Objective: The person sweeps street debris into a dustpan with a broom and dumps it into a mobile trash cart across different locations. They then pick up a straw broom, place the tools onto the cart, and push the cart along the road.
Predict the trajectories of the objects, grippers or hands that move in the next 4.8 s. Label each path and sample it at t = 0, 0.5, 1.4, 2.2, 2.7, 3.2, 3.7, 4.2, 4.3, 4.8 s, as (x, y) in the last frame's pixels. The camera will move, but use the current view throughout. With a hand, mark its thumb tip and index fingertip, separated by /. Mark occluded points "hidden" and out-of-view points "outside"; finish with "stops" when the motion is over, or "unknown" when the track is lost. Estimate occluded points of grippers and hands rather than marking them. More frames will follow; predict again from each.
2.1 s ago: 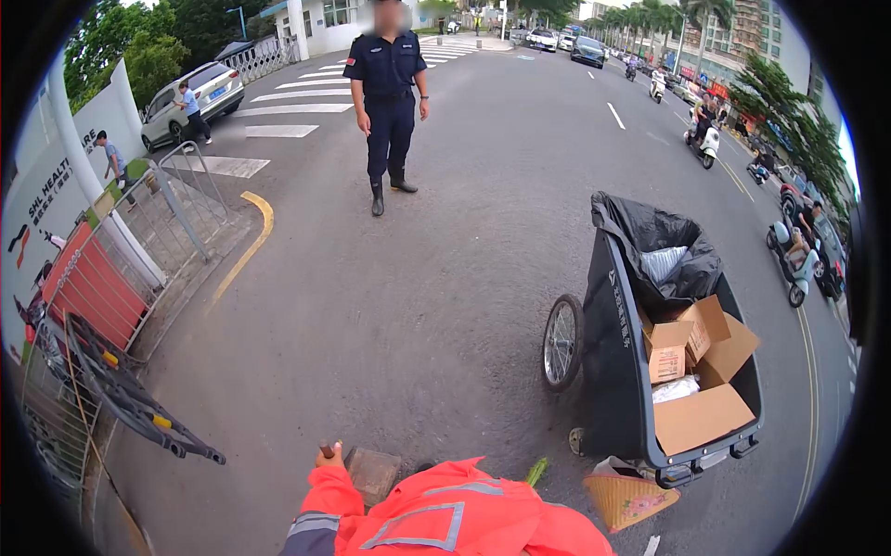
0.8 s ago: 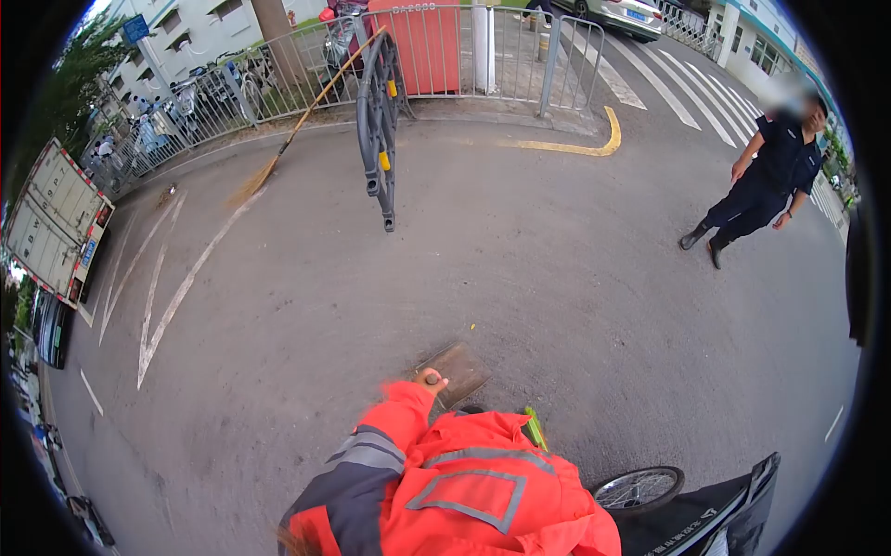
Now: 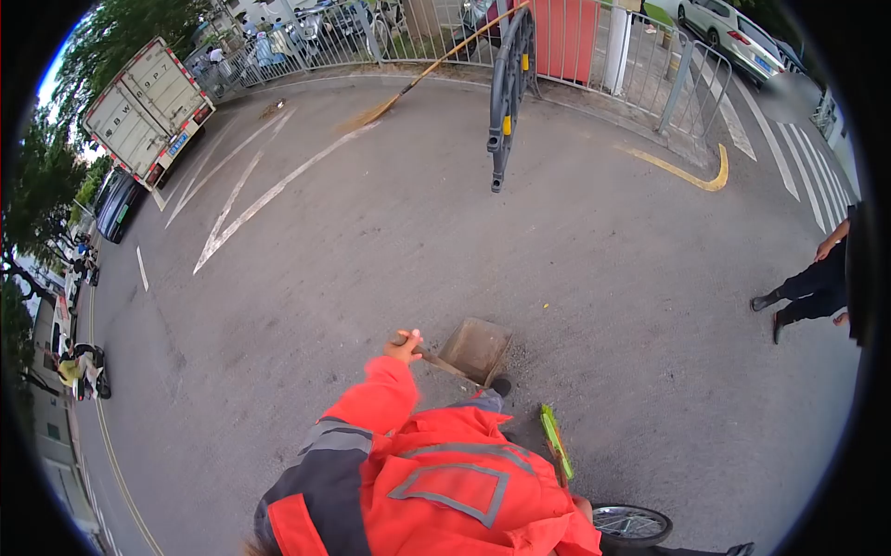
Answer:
long-handled metal dustpan: (475, 350) (355, 333) (295, 233) (302, 172) (289, 180) (284, 183) (270, 191) (263, 197) stops
green broom with red handle: (555, 443) (514, 412) (354, 186) (342, 160) (317, 160) (311, 164) (306, 160) (288, 163) (288, 160) (282, 170)
left hand: (416, 331)/(413, 338) (330, 316)/(329, 327) (272, 244)/(272, 250) (300, 179)/(296, 182) (291, 183)/(287, 185) (286, 188)/(282, 191) (263, 197)/(260, 200) stops
right hand: (569, 496)/(565, 498) (532, 464)/(531, 462) (380, 230)/(382, 228) (351, 204)/(359, 197) (323, 188)/(333, 185) (317, 188)/(328, 185) (311, 194)/(319, 188) (297, 186)/(306, 182) stops

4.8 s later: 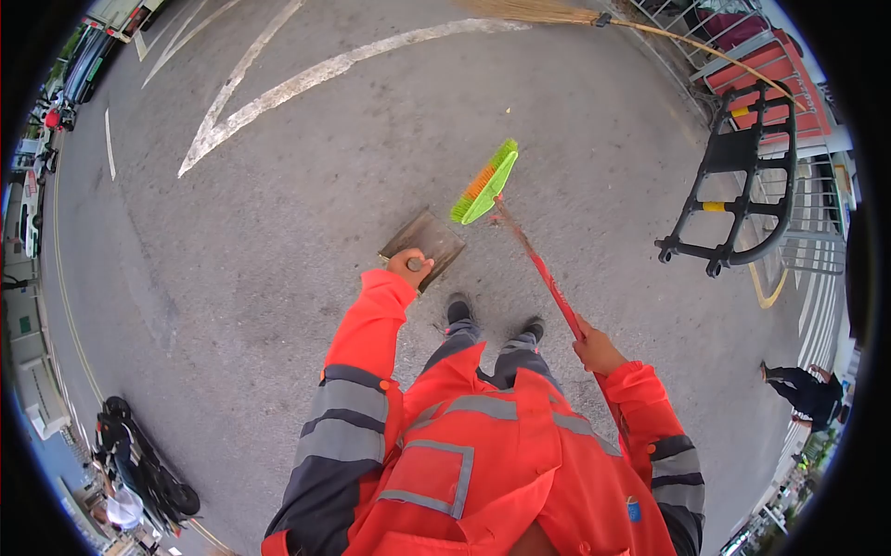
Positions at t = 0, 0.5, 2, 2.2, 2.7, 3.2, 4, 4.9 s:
long-handled metal dustpan: (425, 245) (435, 246) (428, 267) (429, 254) (441, 166) (419, 163) (401, 149) outside
green broom with red handle: (489, 186) (486, 193) (529, 226) (558, 243) (565, 250) (552, 232) (558, 208) outside
left hand: (432, 262)/(421, 268) (436, 265)/(425, 270) (421, 297)/(409, 295) (421, 277)/(409, 278) (450, 210)/(439, 204) (441, 218)/(434, 210) (412, 199)/(405, 194) (367, 5)/(364, 7)
right hand: (577, 344)/(576, 312) (561, 330)/(562, 300) (579, 403)/(587, 374) (583, 396)/(591, 373) (584, 350)/(585, 348) (562, 335)/(563, 329) (575, 282)/(577, 286) (581, 31)/(579, 33)

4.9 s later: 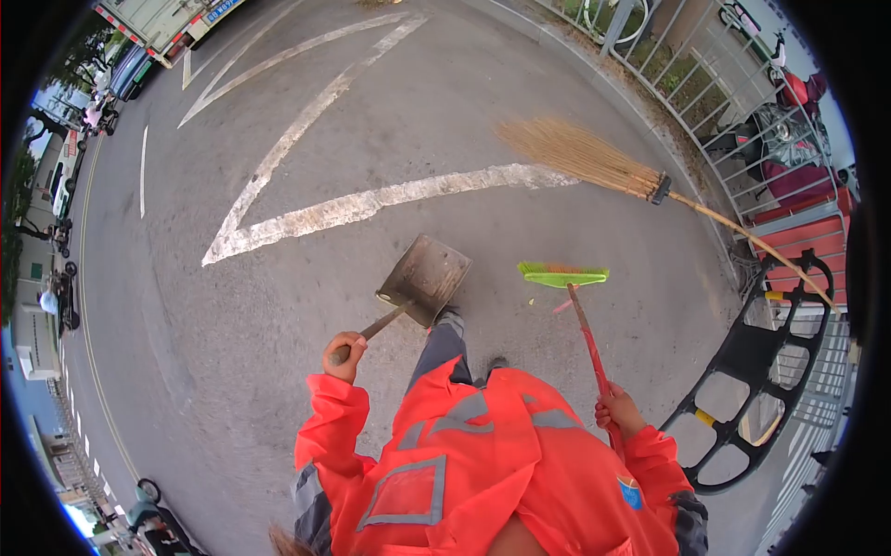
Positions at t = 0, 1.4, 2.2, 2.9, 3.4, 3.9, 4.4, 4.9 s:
long-handled metal dustpan: (423, 279) (391, 94) (368, 99) (369, 96) (364, 73) (332, 34) outside outside
green broom with red handle: (567, 278) (448, 74) (397, 78) (395, 75) (426, 21) outside outside outside
left hand: (363, 342)/(358, 349) (394, 108)/(388, 110) (380, 109)/(374, 112) (364, 103)/(360, 107) (329, 87)/(328, 91) (307, 42)/(306, 45) (307, 3)/(307, 5) outside
right hand: (599, 400)/(601, 387) (498, 116)/(496, 117) (477, 89)/(474, 95) (485, 91)/(477, 94) (477, 47)/(474, 47) outside outside outside

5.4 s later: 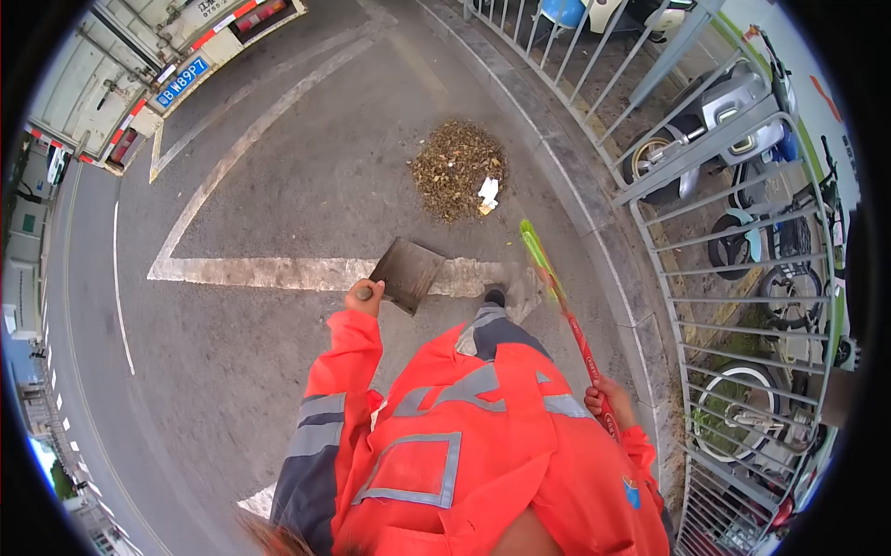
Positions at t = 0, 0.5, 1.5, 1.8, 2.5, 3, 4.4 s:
long-handled metal dustpan: (406, 274) (425, 186) (396, 145) (402, 121) (415, 98) (425, 75) (415, 74)
green broom with red handle: (542, 264) (537, 148) (467, 71) (457, 43) (468, 39) (474, 39) (451, 37)
pile of dry leaves and litter: (458, 170) (458, 170) (458, 170) (458, 170) (458, 170) (456, 53) (441, 53)
left hand: (381, 283)/(376, 292) (414, 197)/(407, 202) (404, 169)/(398, 172) (416, 146)/(409, 146) (446, 112)/(440, 113) (462, 86)/(455, 85) (460, 80)/(453, 80)
right hand: (598, 381)/(597, 378) (621, 239)/(619, 239) (552, 101)/(552, 103) (533, 67)/(532, 69) (533, 54)/(533, 55) (539, 59)/(540, 61) (512, 50)/(516, 51)

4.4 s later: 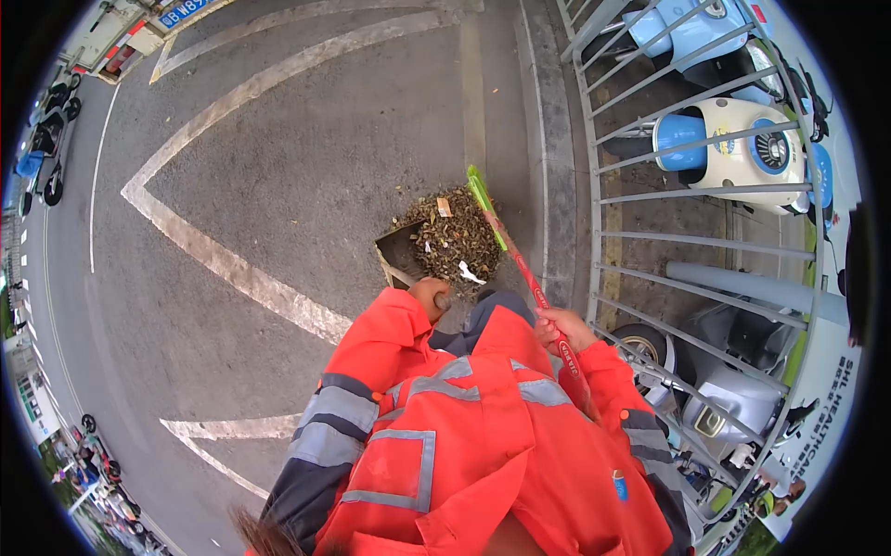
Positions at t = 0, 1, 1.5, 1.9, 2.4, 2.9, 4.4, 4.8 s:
long-handled metal dustpan: (402, 253) (382, 272) (373, 274) (378, 267) (384, 262) (390, 309) (400, 408) (406, 371)
green broom with red handle: (487, 211) (450, 226) (414, 228) (389, 232) (374, 184) (372, 178) (398, 326) (440, 243)
pile of dry leaves and litter: (454, 238) (420, 252) (399, 255) (394, 240) (390, 242) (402, 282) (415, 374) (425, 329)
left hand: (451, 304)/(441, 300) (441, 301)/(436, 295) (436, 308)/(431, 301) (422, 306)/(416, 299) (389, 319)/(383, 320) (404, 400)/(401, 402) (435, 426)/(430, 429) (448, 386)/(443, 390)
right hand: (541, 311)/(544, 315) (548, 264)/(546, 269) (546, 276)/(537, 282) (544, 295)/(528, 299) (563, 220)/(549, 213) (501, 209)/(480, 189) (580, 328)/(555, 308) (562, 273)/(551, 258)

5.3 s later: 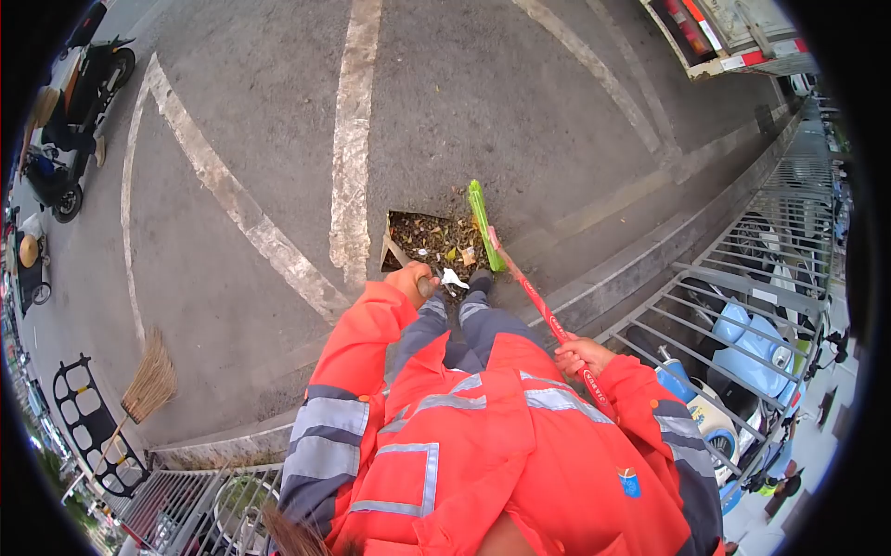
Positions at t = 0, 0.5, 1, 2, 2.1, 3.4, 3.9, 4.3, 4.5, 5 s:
long-handled metal dustpan: (414, 242) (372, 247) (369, 238) (398, 253) (399, 257) (142, 329) (86, 330) (74, 315) (76, 313) (61, 299)
green broom with red handle: (487, 228) (437, 228) (412, 212) (437, 201) (444, 197) (285, 239) (155, 143) (98, 167) (81, 184) (69, 188)
pile of dry leaves and litter: (440, 243) (399, 244) (383, 236) (410, 255) (415, 260) (143, 328) (85, 327) (73, 315) (75, 313) (60, 300)
left hand: (437, 282)/(427, 280) (421, 289)/(412, 289) (406, 289)/(398, 286) (382, 290)/(373, 286) (385, 290)/(375, 285) (133, 327)/(148, 337) (88, 391)/(97, 390) (68, 375)/(75, 377) (71, 371)/(76, 369) (55, 358)/(59, 354)
right hand: (556, 352)/(558, 338) (541, 331)/(543, 323) (532, 358)/(518, 342) (578, 387)/(565, 358) (581, 376)/(571, 344) (328, 257)/(328, 251) (206, 153)/(209, 140) (124, 142)/(126, 134) (97, 156)/(99, 150) (75, 177)/(75, 173)

